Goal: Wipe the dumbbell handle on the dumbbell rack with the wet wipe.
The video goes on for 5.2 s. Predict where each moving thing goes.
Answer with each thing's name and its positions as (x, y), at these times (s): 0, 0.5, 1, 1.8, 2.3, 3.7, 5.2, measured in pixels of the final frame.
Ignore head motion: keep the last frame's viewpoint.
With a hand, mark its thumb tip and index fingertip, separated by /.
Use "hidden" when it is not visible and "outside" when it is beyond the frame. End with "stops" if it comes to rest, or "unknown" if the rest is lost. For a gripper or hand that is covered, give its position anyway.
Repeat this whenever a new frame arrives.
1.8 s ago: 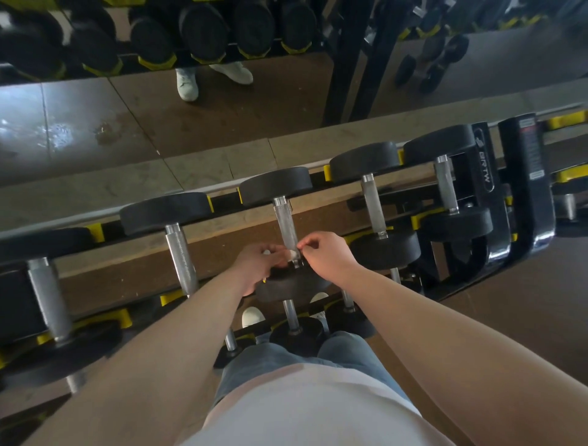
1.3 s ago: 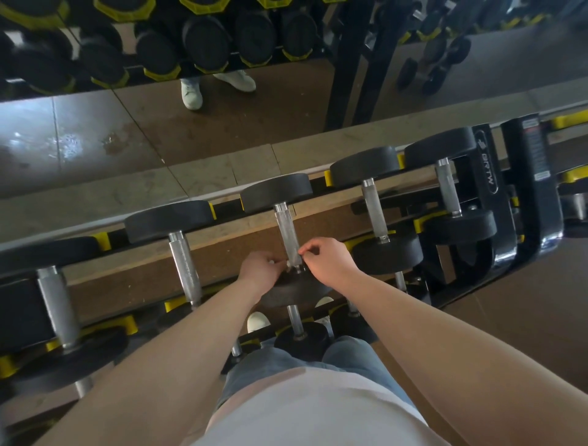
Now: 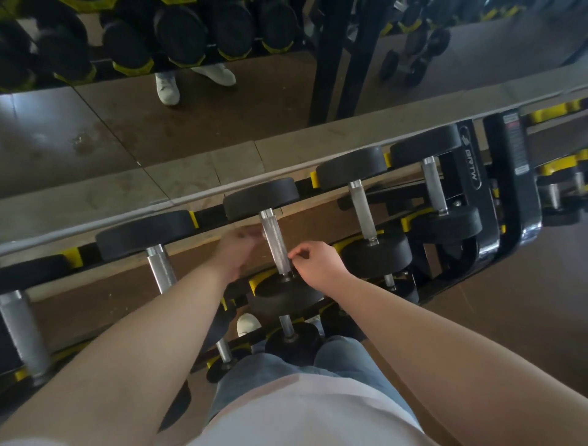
small white wet wipe: (264, 234) (262, 223) hidden hidden hidden (261, 221) (325, 240)
left hand: (265, 233)/(263, 229) (262, 224)/(264, 218) (266, 238)/(273, 233) (266, 241)/(267, 238) (260, 234)/(262, 227) (260, 223)/(259, 223) (326, 242)/(320, 242)
right hand: (294, 255)/(286, 252) (295, 256)/(285, 254) (295, 257)/(286, 255) (297, 253)/(288, 252) (307, 258)/(297, 239) (299, 256)/(289, 250) (324, 243)/(320, 227)

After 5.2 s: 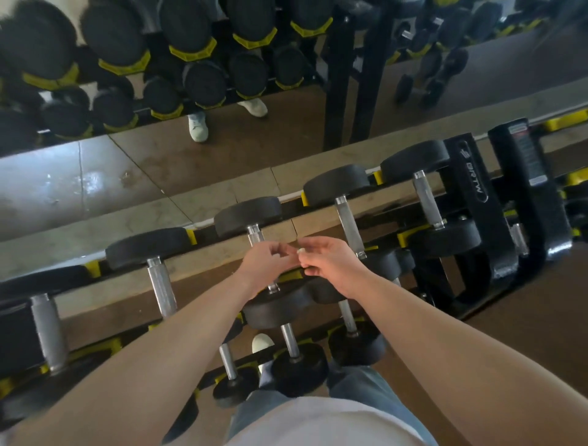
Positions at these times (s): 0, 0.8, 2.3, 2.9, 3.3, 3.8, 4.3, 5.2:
small white wet wipe: (300, 252) (356, 204) (351, 218) (352, 201) (363, 240) (365, 242) (364, 245) hidden
left hand: (301, 254)/(297, 254) (338, 236)/(344, 227) (346, 246)/(350, 238) (348, 248)/(352, 238) (347, 248)/(347, 234) (345, 244)/(344, 234) (341, 247)/(344, 237) (339, 247)/(345, 237)
right hand: (299, 255)/(297, 240) (360, 203)/(354, 197) (354, 219)/(350, 219) (352, 201)/(351, 201) (364, 238)/(363, 240) (365, 240)/(364, 245) (362, 245)/(363, 250) (355, 224)/(345, 223)

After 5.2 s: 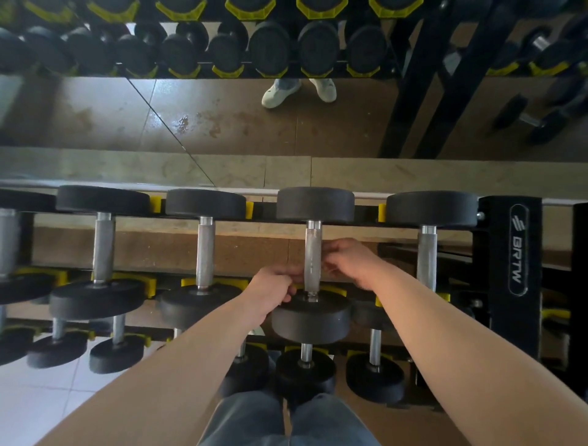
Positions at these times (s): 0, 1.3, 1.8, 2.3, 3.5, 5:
small white wet wipe: hidden hidden (323, 285) hidden (318, 263) (301, 266)
right hand: (321, 258)/(312, 252) (321, 276)/(310, 270) (324, 284)/(318, 279) (320, 282)/(319, 282) (320, 261)/(318, 253) (301, 264)/(303, 261)

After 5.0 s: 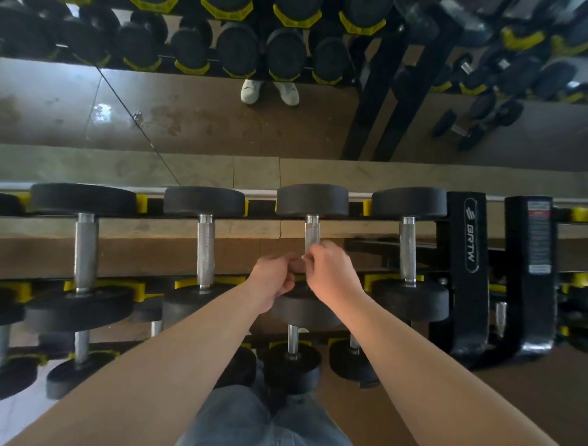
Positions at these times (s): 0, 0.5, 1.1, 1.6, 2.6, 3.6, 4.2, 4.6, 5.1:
small white wet wipe: (304, 257) (301, 255) (305, 265) (301, 247) hidden hidden hidden (303, 272) (305, 253)
left hand: (290, 259)/(296, 256) (287, 260)/(294, 260) (303, 262)/(307, 259) (301, 244)/(300, 242) (301, 274)/(303, 271) (305, 272)/(308, 268) (307, 265)/(308, 259) (303, 277)/(301, 281) (308, 249)/(305, 247)
right hand: (305, 255)/(305, 253) (302, 252)/(303, 247) (304, 265)/(303, 260) (323, 252)/(319, 243) (328, 262)/(319, 261) stops

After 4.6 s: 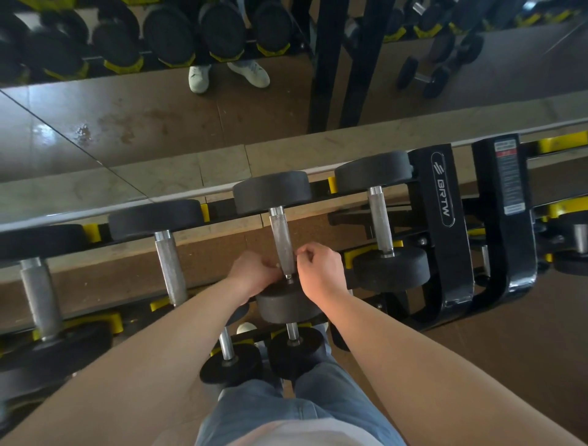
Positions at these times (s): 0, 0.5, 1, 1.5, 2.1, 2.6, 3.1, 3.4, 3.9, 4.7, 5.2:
small white wet wipe: (278, 267) (276, 247) (271, 233) (278, 236) (286, 239) (292, 258) (355, 247) (403, 225) (395, 222) (381, 227) (391, 222)
left hand: (280, 272)/(278, 276) (278, 243)/(275, 241) (272, 236)/(270, 229) (279, 252)/(274, 247) (283, 237)/(282, 233) (296, 264)/(294, 259) (354, 250)/(351, 248) (371, 243)/(381, 244) (378, 240)/(387, 242) (380, 239)/(387, 240) (376, 243)/(383, 241)
right hand: (304, 248)/(295, 250) (302, 249)/(295, 251) (302, 249)/(295, 252) (302, 249)/(295, 251) (302, 249)/(295, 252) (297, 260)/(291, 250) (356, 253)/(353, 239) (406, 224)/(405, 215) (395, 222)/(389, 225) (385, 223)/(374, 223) (392, 221)/(384, 217)

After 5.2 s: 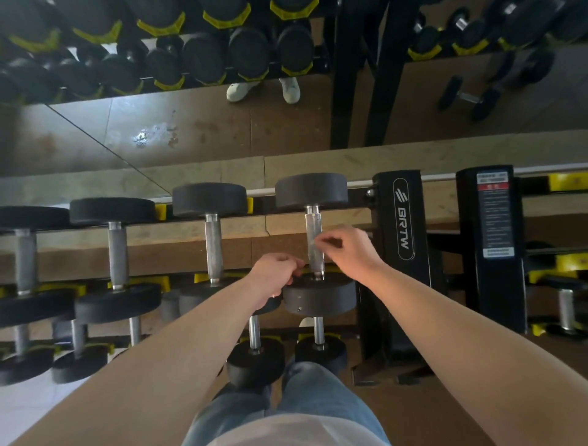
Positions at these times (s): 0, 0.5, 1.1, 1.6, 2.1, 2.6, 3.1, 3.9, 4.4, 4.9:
small white wet wipe: (317, 244) (323, 260) (326, 250) (327, 247) (326, 244) (326, 241) (303, 235) (300, 242) hidden hidden
left hand: (295, 263)/(305, 262) (303, 265)/(312, 262) (299, 262)/(305, 255) (295, 262)/(304, 254) (293, 259)/(302, 250) (285, 260)/(293, 252) (287, 254)/(295, 248) (295, 233)/(297, 236) (304, 262)/(308, 266) (312, 264)/(316, 259)
right hand: (317, 243)/(313, 238) (320, 258)/(322, 257) (326, 248)/(319, 242) (326, 245)/(315, 240) (322, 235)/(311, 230) (323, 231)/(319, 228) (308, 232)/(306, 229) (305, 235)/(299, 230) (326, 236)/(319, 225) (341, 248)/(330, 230)

